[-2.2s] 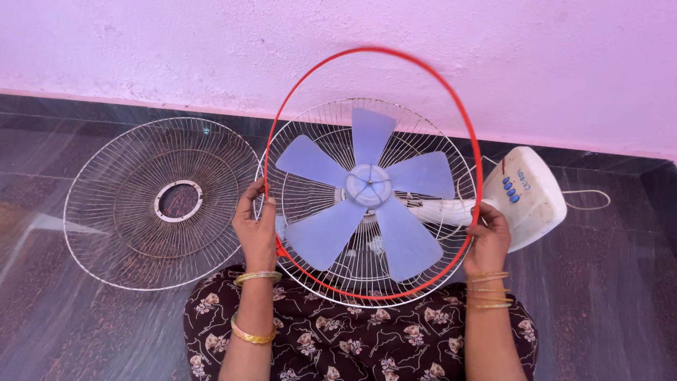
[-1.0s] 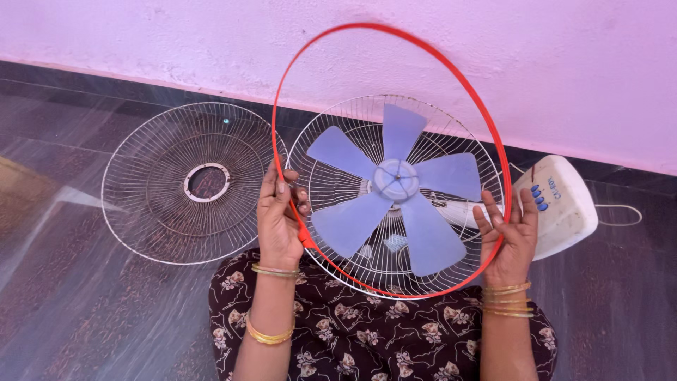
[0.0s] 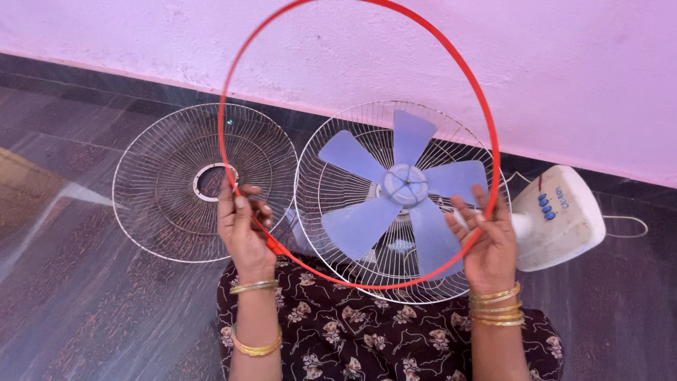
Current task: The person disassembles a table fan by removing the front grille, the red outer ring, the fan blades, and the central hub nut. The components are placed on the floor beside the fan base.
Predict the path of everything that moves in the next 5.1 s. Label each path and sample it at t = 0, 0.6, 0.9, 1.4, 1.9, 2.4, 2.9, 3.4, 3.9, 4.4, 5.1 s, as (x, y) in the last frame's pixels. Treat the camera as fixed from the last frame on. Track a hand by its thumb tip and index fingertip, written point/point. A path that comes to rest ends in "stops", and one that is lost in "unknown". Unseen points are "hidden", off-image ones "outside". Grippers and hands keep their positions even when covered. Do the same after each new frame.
red plastic fan guard ring: (359, 140) (230, 116) (183, 148) (184, 164) (206, 177) (210, 174) (209, 179) stops
left hand: (240, 196)/(233, 175) (157, 227)/(140, 209) (129, 247)/(117, 234) (137, 243)/(127, 232) (159, 242)/(147, 235) (165, 232)/(154, 230) (196, 204)/(191, 191) (284, 193)/(286, 180) (356, 213)/(349, 193) (357, 221)/(354, 203) (338, 206)/(328, 186)
right hand: (478, 216)/(489, 187) (361, 223)/(363, 182) (291, 220)/(297, 180) (250, 213)/(263, 185) (256, 218)/(273, 197) (256, 223)/(271, 203) (268, 228)/(270, 194) (432, 204)/(433, 180) (446, 216)/(449, 196) (463, 246)/(459, 218) (400, 253)/(390, 233)

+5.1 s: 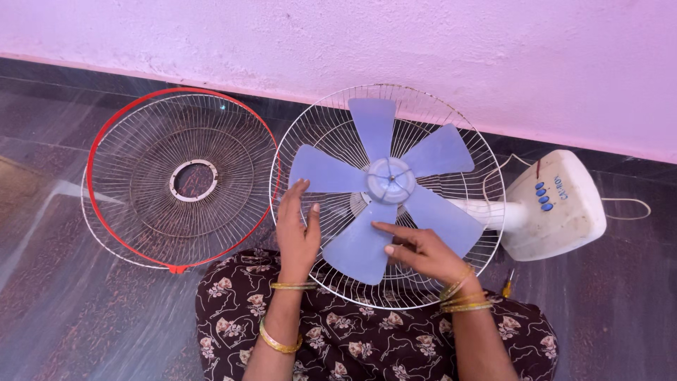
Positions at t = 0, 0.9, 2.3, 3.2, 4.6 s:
left hand: (316, 204)/(305, 182) (331, 211)/(324, 195) (309, 207)/(310, 195) (329, 215)/(324, 198) (322, 208)/(304, 185)
right hand: (385, 249)/(375, 228) (443, 220)/(438, 213) (428, 222)/(436, 212) (448, 215)/(457, 202) (450, 215)/(465, 193)

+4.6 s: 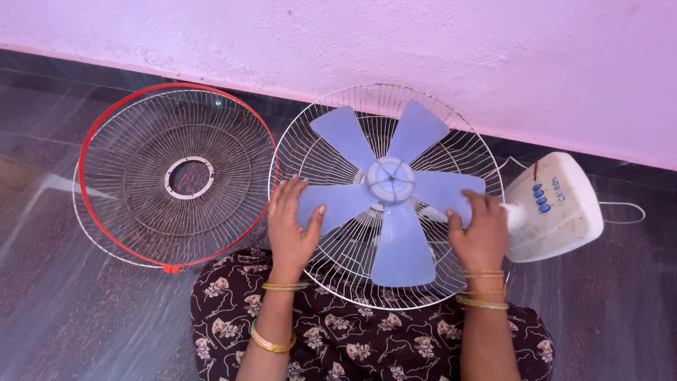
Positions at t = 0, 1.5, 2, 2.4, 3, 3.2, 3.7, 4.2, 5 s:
left hand: (323, 205)/(306, 182) (322, 206)/(317, 189) (317, 206)/(296, 174) (321, 207)/(303, 175) (321, 206)/(303, 176) (320, 206)/(304, 176) (319, 205)/(301, 174) (324, 205)/(307, 176) (327, 206)/(309, 179)
right hand: (449, 215)/(465, 193) (335, 263)/(334, 226) (366, 256)/(378, 255) (437, 245)/(433, 200) (386, 245)/(408, 196) (376, 260)/(387, 202) (453, 219)/(487, 176) (382, 253)/(402, 199) (382, 266)/(391, 200)

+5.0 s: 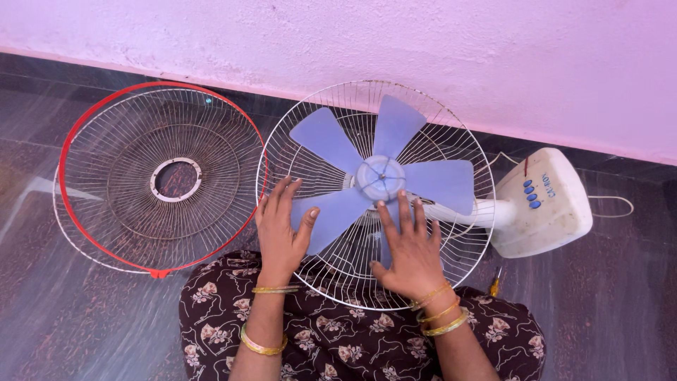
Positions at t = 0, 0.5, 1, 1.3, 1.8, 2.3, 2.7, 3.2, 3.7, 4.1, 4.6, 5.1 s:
right hand: (375, 266)/(382, 200) (413, 248)/(428, 190) (415, 221)/(428, 186) (341, 268)/(358, 212) (423, 246)/(427, 189) (362, 251)/(386, 200) (389, 265)/(393, 198) (428, 222)/(453, 183) (347, 257)/(354, 228) (393, 250)/(392, 240) (394, 231)/(402, 228) (338, 264)/(341, 242)

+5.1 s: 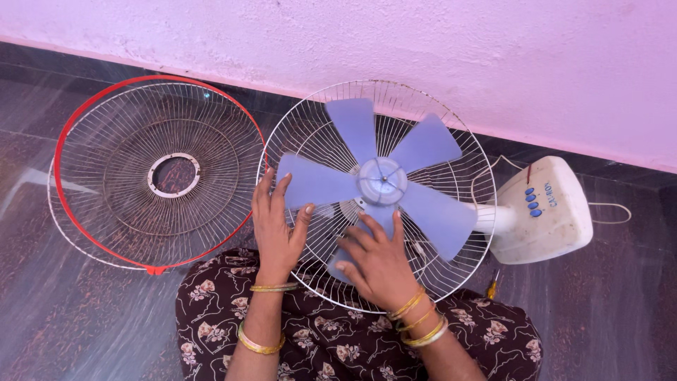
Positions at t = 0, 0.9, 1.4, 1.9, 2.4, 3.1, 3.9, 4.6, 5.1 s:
right hand: (337, 263)/(341, 241) (410, 226)/(416, 212) (351, 258)/(357, 249) (430, 232)/(416, 227) (396, 234)/(392, 219) (394, 253)/(389, 243) (361, 251)/(355, 228) (413, 240)/(406, 237) (408, 225)/(403, 215)

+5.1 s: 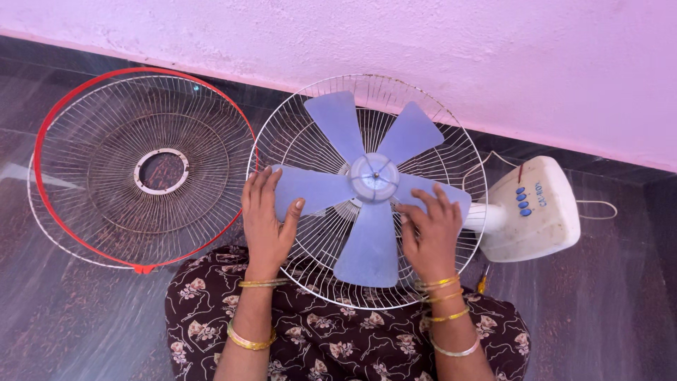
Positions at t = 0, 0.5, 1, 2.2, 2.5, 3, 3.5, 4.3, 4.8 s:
right hand: (403, 220)/(397, 211) (338, 263)/(354, 205) (335, 259)/(341, 240) (343, 250)/(368, 199) (341, 253)/(357, 204) (374, 250)/(372, 243) (395, 232)/(400, 212) (418, 218)/(417, 175) (358, 200)/(384, 157)

